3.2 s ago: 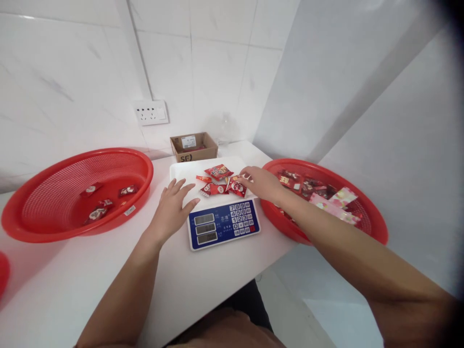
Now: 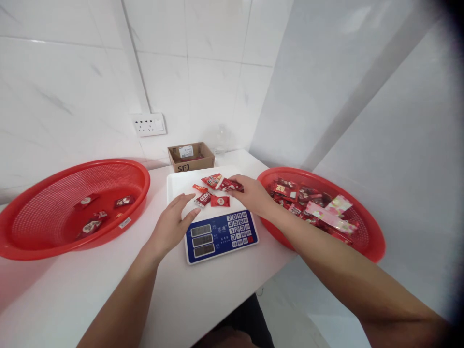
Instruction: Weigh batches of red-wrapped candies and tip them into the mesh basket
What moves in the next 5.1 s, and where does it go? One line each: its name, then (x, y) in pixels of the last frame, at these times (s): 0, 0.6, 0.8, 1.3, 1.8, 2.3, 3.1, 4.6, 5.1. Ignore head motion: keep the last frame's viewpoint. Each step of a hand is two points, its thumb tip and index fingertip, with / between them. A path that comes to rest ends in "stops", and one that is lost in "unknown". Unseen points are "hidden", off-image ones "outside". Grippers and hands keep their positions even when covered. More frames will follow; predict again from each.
red candy packet with white face logo: (232, 185) (163, 189) (163, 191) (167, 191) (191, 197) (223, 213) (281, 204) (279, 207) (279, 208)
red and gold patterned candy: hidden (231, 188) (232, 188) (235, 191) (240, 195) (243, 192) stops
left hand: (199, 209)/(196, 195) (163, 187)/(164, 185) (163, 188)/(164, 186) (169, 188)/(167, 186) (192, 196)/(188, 192) (226, 216)/(218, 205) (232, 205)/(221, 177) unknown
right hand: (230, 192)/(223, 183) (237, 192)/(230, 188) (231, 194)/(230, 186) (225, 196)/(220, 193) (234, 200)/(227, 191) (240, 229)/(233, 199) (280, 206)/(285, 186) (279, 209)/(281, 191) (280, 209)/(282, 192)

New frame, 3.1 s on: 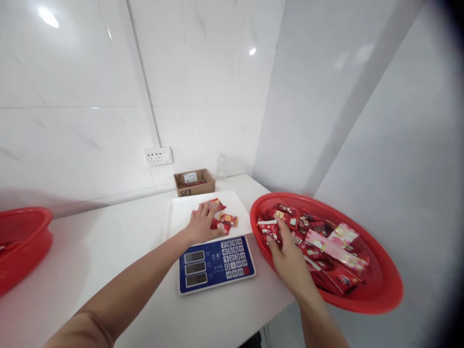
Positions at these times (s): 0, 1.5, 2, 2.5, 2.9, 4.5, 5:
red candy packet with white face logo: (270, 232) (265, 235) (264, 236) (264, 237) (264, 237) (259, 235) (196, 221)
red and gray snack packet: (216, 205) hidden hidden (115, 238) stops
red candy packet with round emblem: (214, 226) (214, 226) (214, 226) (214, 226) (243, 226) hidden hidden
red and gold patterned candy: (228, 219) (228, 219) (228, 219) (228, 219) (237, 215) (130, 236) (109, 234)
red mesh basket: hidden hidden (55, 256) (67, 251) stops
right hand: (270, 234)/(275, 213) (269, 236)/(273, 218) (269, 237)/(274, 219) (269, 237)/(273, 219) (268, 237)/(271, 219) (266, 239)/(272, 220) (226, 215)/(233, 193)

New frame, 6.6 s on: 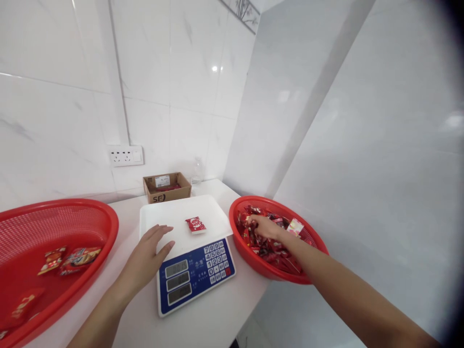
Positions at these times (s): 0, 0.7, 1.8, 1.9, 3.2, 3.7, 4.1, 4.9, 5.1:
dark red and gold candy: (250, 230) (201, 222) (201, 222) (201, 222) (201, 222) (201, 222) hidden hidden hidden
small dark red candy: hidden (213, 207) (191, 212) stops
red candy with white print: hidden hidden hidden hidden (253, 218) (220, 225) (168, 238) (182, 215) (188, 215)
left hand: (172, 240)/(172, 230) (167, 240)/(169, 228) (164, 238)/(165, 227) (166, 238)/(166, 226) (166, 239)/(166, 227) (172, 240)/(173, 226) (180, 239)/(167, 213) (157, 225)/(160, 224) (154, 224)/(156, 223)
right hand: (259, 232)/(248, 226) (212, 214)/(203, 204) (221, 214)/(217, 206) (244, 222)/(240, 220) (255, 221)/(252, 220) (234, 205)/(234, 204) (162, 222)/(163, 218) (188, 209)/(187, 211) (195, 208)/(191, 206)

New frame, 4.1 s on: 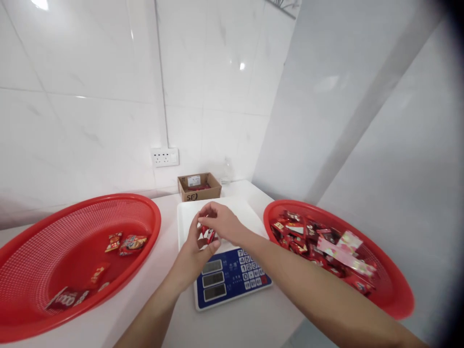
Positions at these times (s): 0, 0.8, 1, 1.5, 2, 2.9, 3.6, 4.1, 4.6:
dark red and gold candy: hidden hidden hidden hidden hidden (231, 220) hidden hidden (242, 221)
red candy with white print: (207, 233) (218, 212) (222, 212) (215, 220) (215, 215) stops
small bright red candy: hidden (191, 221) (189, 221) (188, 221) (187, 221) (189, 221) (202, 233) (198, 230) (192, 220)
left hand: (218, 236)/(203, 209) (196, 219)/(197, 218) (194, 218)/(194, 217) (192, 218)/(192, 216) (193, 218)/(193, 216) (193, 218)/(194, 216) (211, 230)/(215, 221) (209, 230)/(205, 218) (200, 219)/(198, 216)
right hand: (199, 218)/(200, 214) (223, 207)/(221, 209) (228, 206)/(224, 204) (225, 223)/(220, 217) (222, 216)/(216, 216) (229, 234)/(222, 208) (226, 230)/(219, 223) (233, 222)/(231, 217) (268, 230)/(265, 219)

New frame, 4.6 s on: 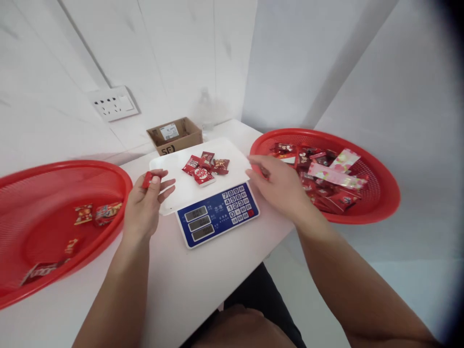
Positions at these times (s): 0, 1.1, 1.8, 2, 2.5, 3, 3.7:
small bright red candy: (152, 179) (157, 182) (142, 187) (138, 188) (129, 191) (229, 193) hidden
red mesh basket: hidden outside outside outside (66, 207) stops
left hand: (160, 175)/(161, 173) (164, 179)/(168, 173) (52, 221)/(51, 228) (79, 210)/(79, 212) (138, 192)/(136, 187) (248, 196)/(239, 189) (222, 171)/(214, 163)
right hand: (248, 170)/(245, 158) (269, 187)/(265, 180) (269, 188)/(264, 180) (269, 188)/(264, 180) (269, 188)/(264, 181) (247, 203)/(233, 190) (264, 190)/(260, 175)

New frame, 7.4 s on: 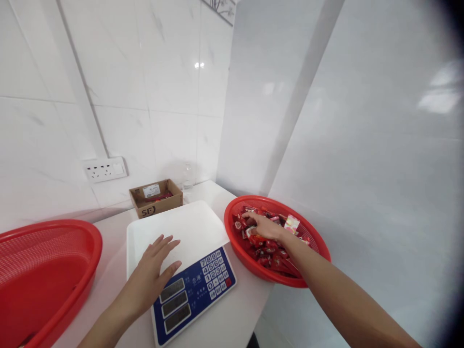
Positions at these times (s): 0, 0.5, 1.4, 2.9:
large red packet with gold print: hidden (232, 203) (143, 232) (129, 230)
red candy packet with white patch: (251, 232) (239, 225) (172, 239) (203, 225)
left hand: (177, 260)/(180, 242) (185, 250)/(184, 229) (156, 231)/(159, 228) (136, 230)/(143, 229)
right hand: (250, 232)/(240, 217) (231, 218)/(229, 201) (169, 247)/(162, 227) (209, 221)/(211, 214)

